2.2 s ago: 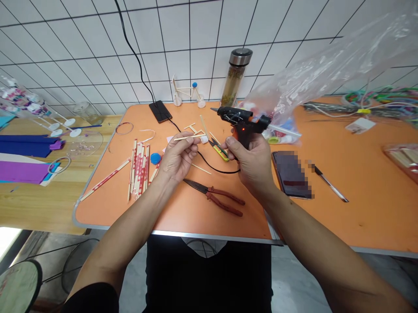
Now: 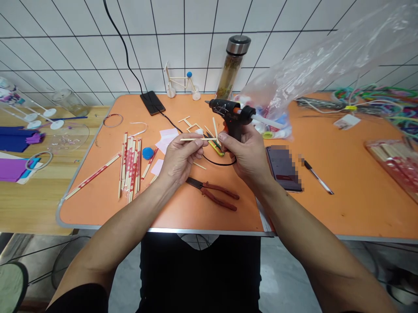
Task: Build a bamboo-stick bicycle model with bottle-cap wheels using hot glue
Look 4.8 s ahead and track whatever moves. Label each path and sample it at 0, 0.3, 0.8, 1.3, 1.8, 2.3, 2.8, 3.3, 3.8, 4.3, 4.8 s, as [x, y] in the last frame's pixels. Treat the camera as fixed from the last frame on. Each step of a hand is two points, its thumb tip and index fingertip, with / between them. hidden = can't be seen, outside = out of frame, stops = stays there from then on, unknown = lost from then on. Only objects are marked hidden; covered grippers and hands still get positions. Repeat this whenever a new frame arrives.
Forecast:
black hot glue gun: [231, 114] [231, 114] [230, 114] [230, 114] [231, 114] [230, 114] [224, 118] [220, 120] [216, 124] [217, 123] [215, 126]
longer bamboo stick: [198, 139] [197, 139] [197, 139] [197, 139] [197, 139] [197, 139] [197, 147] [200, 151] stops
short bamboo stick: [216, 130] [216, 130] [216, 130] [216, 130] [217, 129] [218, 129] [210, 134] [209, 138] [207, 142] stops
left hand: [207, 139]/[200, 138] [208, 138]/[199, 138] [207, 139]/[199, 138] [208, 141]/[200, 139] [207, 139]/[199, 138] [207, 141]/[200, 139] [208, 148]/[205, 146] [207, 151]/[208, 159] [204, 156]/[205, 150] [205, 156]/[203, 146] [205, 153]/[202, 146]
right hand: [215, 134]/[224, 128] [213, 135]/[223, 129] [214, 135]/[223, 128] [215, 134]/[223, 128] [215, 133]/[224, 126] [215, 134]/[223, 127] [209, 138]/[219, 132] [208, 140]/[218, 134] [204, 143]/[212, 135] stops

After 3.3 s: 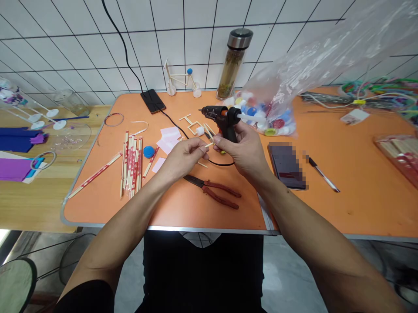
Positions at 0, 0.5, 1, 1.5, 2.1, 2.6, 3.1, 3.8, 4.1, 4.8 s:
black hot glue gun: [221, 117] [217, 121] [218, 120] [216, 124] [223, 117] [221, 128] [224, 126] stops
longer bamboo stick: [201, 149] [201, 150] [200, 148] [200, 149] [192, 139] [191, 138] [201, 158] [196, 143] [198, 139] [199, 141]
short bamboo stick: [210, 136] [208, 140] [208, 138] [207, 140] [194, 136] [195, 134] [209, 151] [214, 140] [213, 139] [210, 135]
left hand: [208, 149]/[209, 157] [205, 154]/[206, 147] [206, 154]/[204, 144] [206, 151]/[203, 143] [204, 131]/[195, 143] [202, 131]/[193, 142] [214, 150]/[205, 155] [203, 138]/[198, 142] [205, 139]/[199, 140] [209, 140]/[201, 140]
right hand: [209, 138]/[219, 131] [205, 140]/[213, 132] [206, 141]/[214, 130] [206, 142]/[212, 133] [211, 132]/[216, 127] [226, 137]/[223, 127] [212, 143]/[201, 138] [213, 140]/[213, 138] [212, 138]/[212, 140] [212, 139]/[210, 143]

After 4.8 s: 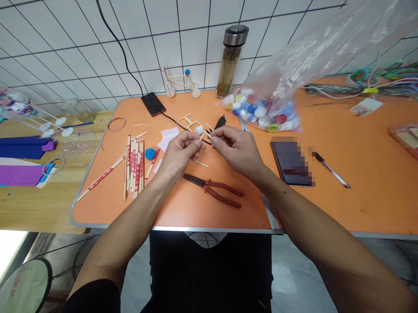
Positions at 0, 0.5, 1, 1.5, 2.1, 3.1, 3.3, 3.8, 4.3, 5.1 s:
left hand: [207, 140]/[200, 140] [207, 139]/[200, 140] [207, 141]/[200, 141] [205, 141]/[201, 141] [201, 140]/[200, 139] [202, 141]/[200, 140] [201, 141]/[200, 140] [200, 144]/[200, 136] stops

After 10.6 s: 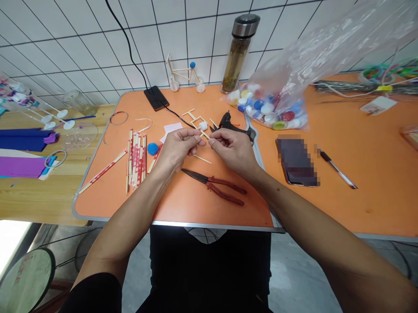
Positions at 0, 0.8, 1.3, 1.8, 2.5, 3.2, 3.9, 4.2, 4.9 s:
longer bamboo stick: [199, 136] [199, 138] [201, 142] [200, 145] [198, 147] [200, 145] [200, 143] stops
short bamboo stick: [205, 135] [206, 135] [205, 141] [205, 144] [203, 147] [205, 145] [205, 142] [204, 142] [205, 139]
left hand: [202, 138]/[201, 135] [200, 143]/[202, 136] [202, 146]/[202, 141] [202, 148]/[201, 142] [202, 147]/[201, 148] [201, 148]/[202, 147] [202, 147]/[204, 145] stops
right hand: [210, 140]/[207, 145] [210, 141]/[208, 144] [206, 148]/[206, 148] [201, 150]/[205, 149] [198, 150]/[202, 151] [203, 148]/[204, 149] [204, 146]/[203, 148] [204, 146]/[204, 149] [206, 142]/[205, 146]

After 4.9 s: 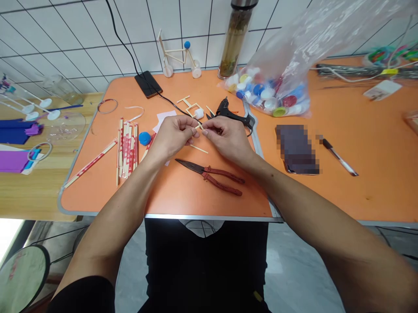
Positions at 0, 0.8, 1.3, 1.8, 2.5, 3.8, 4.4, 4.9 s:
black hot glue gun: [226, 110] [227, 113] [223, 108] [248, 80] [227, 98] [237, 85] [248, 75] [242, 79]
longer bamboo stick: [195, 128] [186, 115] [185, 113] [179, 109] [181, 115] [205, 128] [202, 121] [192, 118]
short bamboo stick: [201, 126] [192, 112] [190, 109] [184, 104] [186, 110] [211, 123] [209, 118] [198, 113]
left hand: [196, 135]/[198, 130] [188, 121]/[190, 115] [188, 120]/[188, 112] [181, 117]/[182, 109] [176, 114]/[180, 106] [202, 130]/[207, 134] [200, 126]/[208, 115] [195, 123]/[200, 108]
right hand: [201, 130]/[200, 134] [229, 119]/[229, 111] [229, 115]/[220, 105] [245, 87]/[243, 93] [216, 111]/[219, 106] [216, 110]/[226, 107] [231, 94]/[229, 96] [227, 96]/[227, 100]

